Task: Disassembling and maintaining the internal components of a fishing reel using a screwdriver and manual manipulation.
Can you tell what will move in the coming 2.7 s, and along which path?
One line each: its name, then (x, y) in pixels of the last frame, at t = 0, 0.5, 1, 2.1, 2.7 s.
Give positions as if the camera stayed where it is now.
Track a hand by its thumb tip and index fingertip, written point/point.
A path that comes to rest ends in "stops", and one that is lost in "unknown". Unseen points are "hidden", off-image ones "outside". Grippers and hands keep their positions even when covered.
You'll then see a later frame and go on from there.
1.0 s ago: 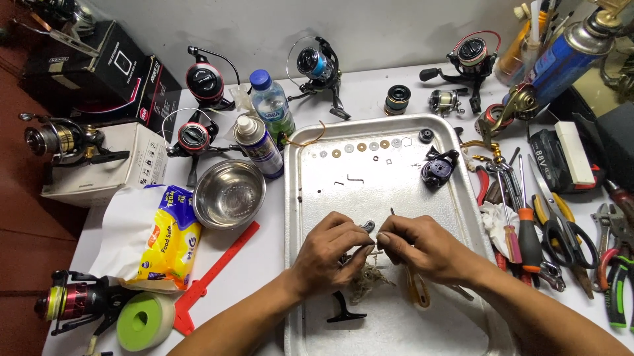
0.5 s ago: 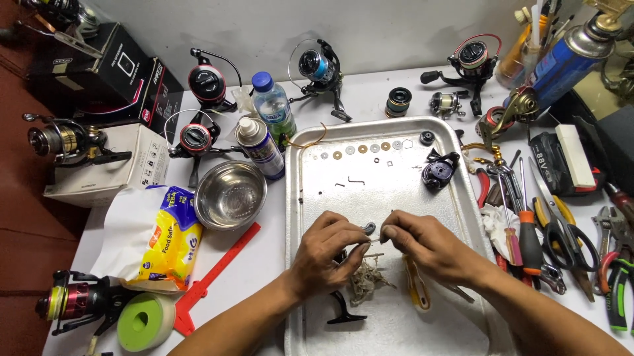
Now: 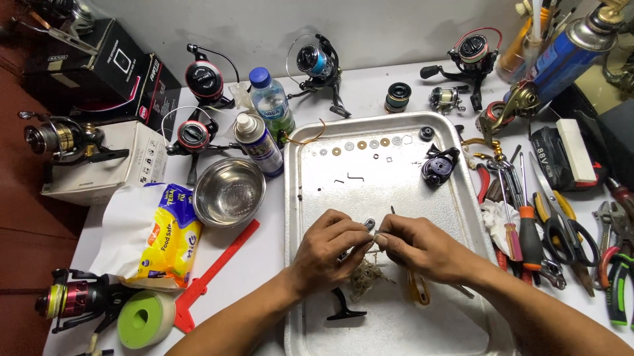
right hand: (376, 241)/(382, 254) (379, 241)/(385, 254) (378, 243)/(384, 254) (379, 240)/(379, 255) (392, 223)/(382, 228)

